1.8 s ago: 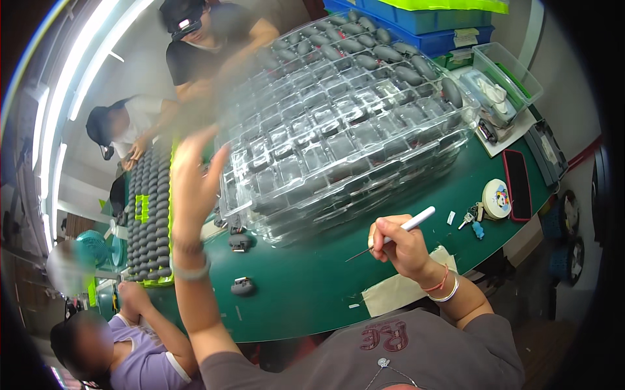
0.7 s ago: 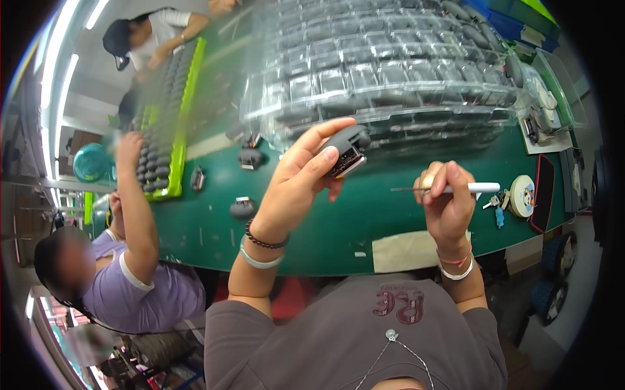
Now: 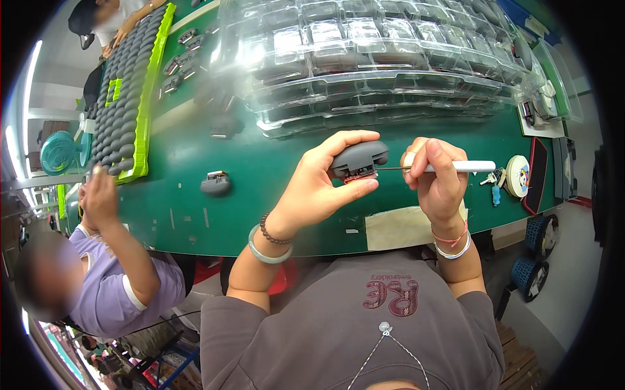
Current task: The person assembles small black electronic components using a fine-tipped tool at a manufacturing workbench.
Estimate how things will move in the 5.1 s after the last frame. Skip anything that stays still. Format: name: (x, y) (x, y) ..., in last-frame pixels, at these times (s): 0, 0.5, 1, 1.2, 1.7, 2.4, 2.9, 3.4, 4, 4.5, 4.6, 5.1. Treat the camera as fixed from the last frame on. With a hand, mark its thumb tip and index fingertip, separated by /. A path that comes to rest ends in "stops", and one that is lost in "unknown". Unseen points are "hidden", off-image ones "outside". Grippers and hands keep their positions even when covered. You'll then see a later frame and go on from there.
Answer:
white-handled fine-tipped tool: (445, 167) (438, 162) (437, 161) (430, 157) (448, 160) (442, 164) (455, 156) (455, 147) (448, 148) (461, 152) (474, 150) (438, 130)
dark oval electronic component: (358, 161) (361, 164) (364, 166) (361, 165) (351, 160) (364, 174) (252, 174) hidden hidden hidden hidden hidden
dark oval electronic component: hidden hidden hidden hidden hidden hidden hidden hidden hidden outside outside (342, 138)
right hand: (437, 140)/(418, 176) (432, 133)/(421, 174) (433, 135)/(421, 173) (424, 129)/(421, 167) (449, 130)/(429, 167) (436, 136)/(420, 180) (457, 126)/(447, 165) (448, 121)/(435, 155) (433, 126)/(421, 157) (448, 128)/(435, 161) (460, 128)/(444, 158) (432, 109)/(408, 142)

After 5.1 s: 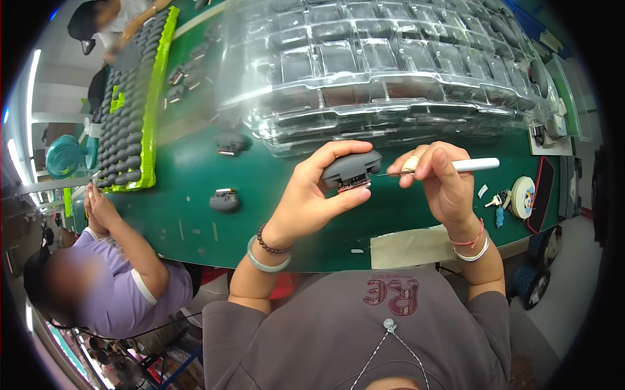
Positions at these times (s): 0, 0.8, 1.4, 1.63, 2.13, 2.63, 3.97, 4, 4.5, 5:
white-handled fine-tipped tool: (447, 168) (444, 176) (426, 170) (429, 169) (451, 190) (452, 191) (450, 174) (451, 174) (452, 186) (450, 190)
dark oval electronic component: (352, 170) (358, 175) (364, 182) (361, 178) (362, 180) (372, 194) (370, 191) (370, 190) (373, 197) (375, 205)
left hand: (369, 194)/(366, 147) (373, 199)/(371, 154) (377, 207)/(379, 161) (377, 201)/(375, 156) (377, 206)/(377, 158) (380, 217)/(390, 176) (380, 218)/(387, 173) (380, 217)/(387, 172) (382, 222)/(390, 180) (379, 228)/(393, 190)
right hand: (444, 147)/(417, 176) (430, 155)/(415, 190) (421, 147)/(415, 185) (418, 145)/(415, 182) (442, 169)/(423, 198) (418, 181)/(415, 205) (436, 154)/(426, 193) (435, 155)/(425, 195) (419, 179)/(418, 205) (416, 187)/(417, 211)

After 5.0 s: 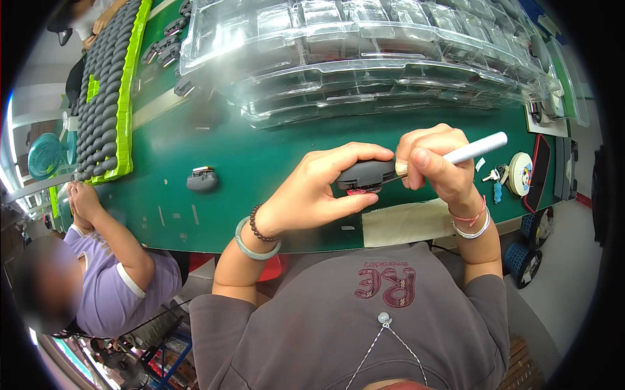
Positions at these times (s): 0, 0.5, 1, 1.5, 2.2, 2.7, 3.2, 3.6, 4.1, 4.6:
white-handled fine-tipped tool: (452, 158) (441, 140) (447, 130) (458, 143) (432, 114) (452, 118) (469, 150) (456, 155) (438, 139) (460, 151)
dark oval electronic component: (366, 175) (367, 177) (348, 155) (160, 146) hidden hidden (149, 160) stops
dark oval electronic component: hidden hidden hidden hidden hidden outside (338, 140) (352, 150) (357, 156) (353, 159)
left hand: (371, 202)/(386, 158) (377, 205)/(386, 156) (365, 179)/(366, 128) (179, 144)/(163, 135) outside (518, 5)/outside (354, 154)/(351, 109) (373, 180)/(370, 121) (374, 186)/(376, 128) (370, 186)/(373, 134)
right hand: (414, 153)/(415, 182) (416, 128)/(420, 175) (432, 106)/(429, 151) (443, 119)/(433, 160) (402, 101)/(399, 137) (423, 102)/(416, 138) (456, 120)/(431, 161) (433, 129)/(413, 162) (423, 113)/(417, 158) (444, 122)/(428, 164)

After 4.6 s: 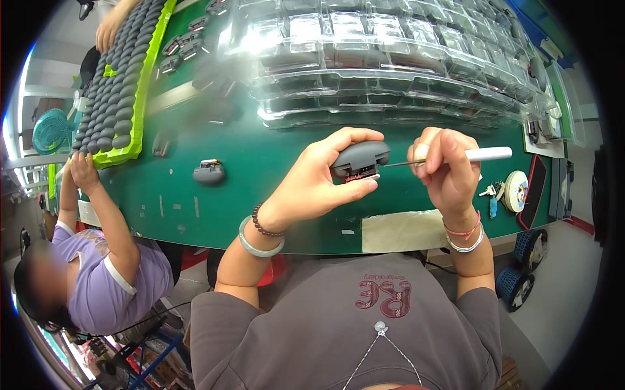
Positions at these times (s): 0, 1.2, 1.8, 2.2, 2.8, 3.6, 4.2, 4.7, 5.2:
white-handled fine-tipped tool: (459, 157) (457, 156) (453, 163) (471, 147) (466, 136) (445, 132) (483, 147) (452, 164) (444, 155)
dark oval electronic component: (360, 161) (361, 162) (362, 162) (264, 161) hidden hidden hidden hidden hidden
dark oval electronic component: hidden hidden hidden hidden hidden outside (360, 113) (357, 150) (362, 152)
left hand: (375, 187)/(380, 140) (376, 188)/(381, 144) (378, 190)/(382, 143) (277, 178)/(268, 127) (198, 18)/(184, 19) outside (363, 121)/(367, 78) (370, 176)/(370, 125) (374, 178)/(375, 129)
right hand: (445, 129)/(429, 168) (446, 136)/(426, 172) (434, 145)/(418, 179) (469, 125)/(452, 162) (450, 115)/(437, 147) (420, 114)/(413, 148) (469, 119)/(447, 153) (437, 135)/(414, 166) (429, 128)/(412, 166)

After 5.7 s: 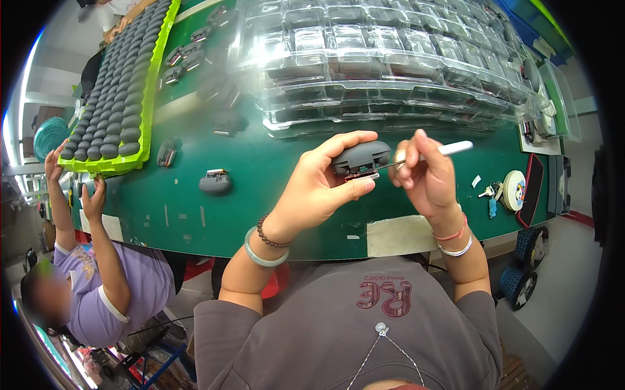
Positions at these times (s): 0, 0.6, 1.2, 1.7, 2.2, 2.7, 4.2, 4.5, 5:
white-handled fine-tipped tool: (432, 154) (448, 173) (433, 155) (447, 165) (441, 167) (441, 170) (447, 161) (449, 171) (440, 161)
dark oval electronic component: (360, 160) (368, 176) (373, 180) (366, 172) (366, 171) hidden (357, 163) (362, 169) (362, 173)
left hand: (375, 184)/(375, 138) (376, 198)/(383, 155) (380, 208)/(389, 163) (377, 197)/(382, 154) (377, 195)/(380, 150) unknown
right hand: (426, 132)/(419, 167) (419, 157)/(414, 188) (421, 137)/(421, 177) (430, 145)/(417, 180) (425, 145)/(413, 182) (428, 150)/(411, 186) (446, 134)/(430, 171) (440, 146)/(418, 181) (429, 138)/(418, 177)

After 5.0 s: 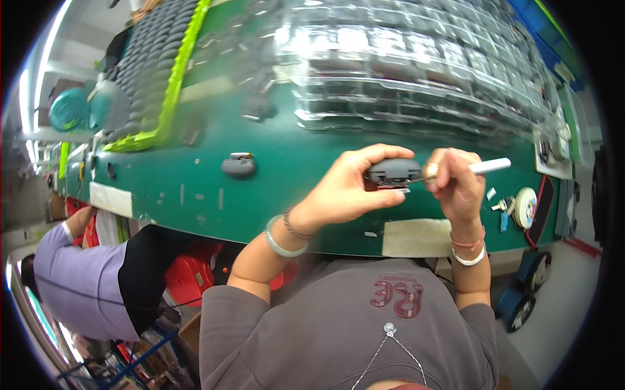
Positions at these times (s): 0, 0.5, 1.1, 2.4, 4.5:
white-handled fine-tipped tool: (466, 171) (481, 175) (463, 161) (484, 181) (477, 181)
dark oval electronic component: (393, 174) (209, 99) hidden (239, 100) (239, 100)
dark oval electronic component: hidden hidden hidden (398, 152) (403, 165)
left hand: (403, 197)/(410, 157) (223, 107)/(209, 101) (499, 26)/(507, 13) (412, 178)/(413, 131) (416, 188)/(419, 152)
right hand: (458, 149)/(444, 184) (475, 150)/(464, 184) (442, 143)/(434, 171) (480, 155)/(456, 182) (466, 156)/(446, 182)

